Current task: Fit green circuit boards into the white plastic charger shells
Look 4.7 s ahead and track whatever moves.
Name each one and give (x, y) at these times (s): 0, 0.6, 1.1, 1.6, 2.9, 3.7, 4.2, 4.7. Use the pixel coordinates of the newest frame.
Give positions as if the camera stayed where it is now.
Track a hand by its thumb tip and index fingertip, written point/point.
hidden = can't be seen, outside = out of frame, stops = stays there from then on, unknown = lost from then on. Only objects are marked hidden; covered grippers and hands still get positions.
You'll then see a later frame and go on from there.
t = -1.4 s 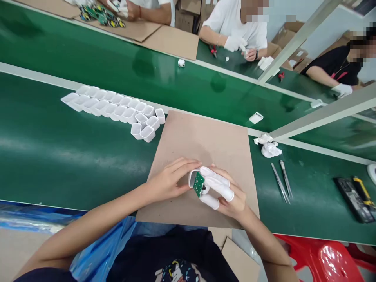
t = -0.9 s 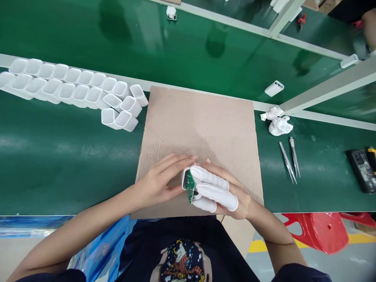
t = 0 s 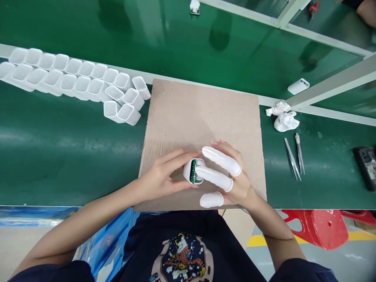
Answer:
white plastic charger shell: (192, 171) (192, 167) (191, 169) (193, 166) (193, 166) (194, 163) stops
green circuit board: (194, 172) (193, 167) (194, 168) (195, 166) (196, 167) (198, 163) stops
left hand: (198, 185)/(204, 155) (195, 176)/(203, 150) (196, 178)/(203, 152) (199, 178)/(203, 150) (198, 174)/(204, 149) (195, 166)/(200, 148) (197, 168)/(204, 154) (195, 166)/(204, 151)
right hand: (200, 202)/(196, 173) (196, 192)/(194, 167) (195, 187)/(194, 161) (198, 181)/(198, 159) (204, 178)/(197, 169) (204, 160)/(202, 159) (206, 158)/(203, 163) (207, 159)/(203, 160)

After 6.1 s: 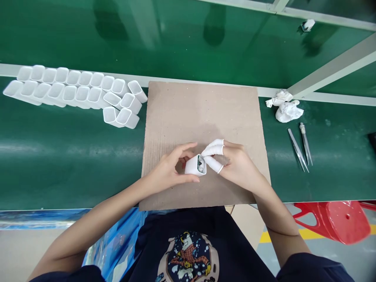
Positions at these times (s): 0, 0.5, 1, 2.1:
left hand: (200, 181)/(200, 146) (201, 178)/(205, 157) (201, 179)/(206, 157) (201, 180)/(208, 159)

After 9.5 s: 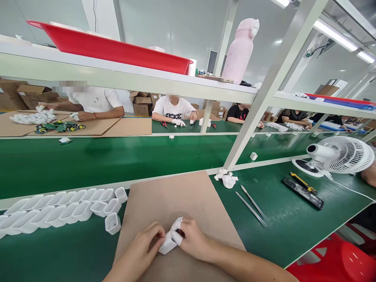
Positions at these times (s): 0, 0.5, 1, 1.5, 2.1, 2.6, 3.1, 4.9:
green circuit board: hidden hidden (47, 183) (47, 183) (47, 183) (47, 183) (47, 183) (59, 196)
left hand: (165, 235)/(162, 246) (165, 231)/(164, 241) (173, 236)/(172, 246) (171, 226)/(166, 244) (171, 226)/(164, 242) (169, 226)/(163, 241) (173, 230)/(171, 243) unknown
right hand: (173, 234)/(171, 239) (174, 230)/(173, 235) (175, 232)/(173, 238) (176, 229)/(174, 234) (175, 230)/(172, 232) (176, 231)/(173, 233) (179, 233)/(174, 234) (113, 165)/(118, 166)

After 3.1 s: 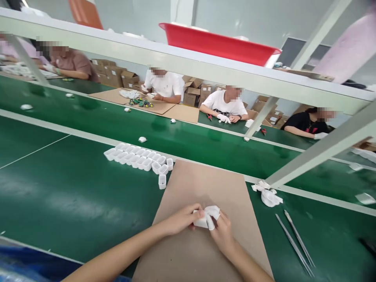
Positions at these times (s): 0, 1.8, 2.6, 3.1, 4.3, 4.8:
white plastic charger shell: (201, 220) hidden (201, 212) (205, 219) (205, 217) (205, 215)
green circuit board: (142, 139) (146, 148) (217, 202) (208, 221) (205, 215) (205, 215)
right hand: (209, 216)/(204, 214) (170, 139)/(172, 141) (225, 218)/(224, 200) (209, 231)/(213, 212) (205, 235)/(209, 210) (207, 234)/(206, 211)

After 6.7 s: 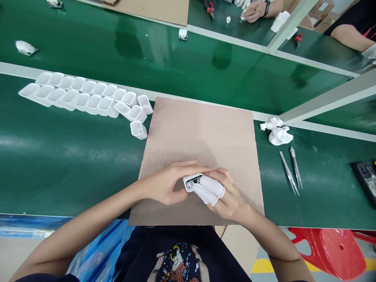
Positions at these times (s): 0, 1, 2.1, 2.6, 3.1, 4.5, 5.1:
white plastic charger shell: (193, 183) (195, 88) hidden hidden hidden hidden hidden
green circuit board: (193, 182) (209, 88) hidden hidden hidden hidden hidden
white plastic charger shell: (139, 130) (139, 130) hidden hidden (185, 146) (187, 158) (192, 174)
green circuit board: (26, 49) (26, 49) (26, 49) (26, 49) (26, 49) (26, 49) (149, 75)
left hand: (192, 190)/(219, 172) (195, 171)/(180, 180) (200, 151)/(198, 131) unknown
right hand: (207, 190)/(197, 193) (202, 88)/(207, 86) unknown

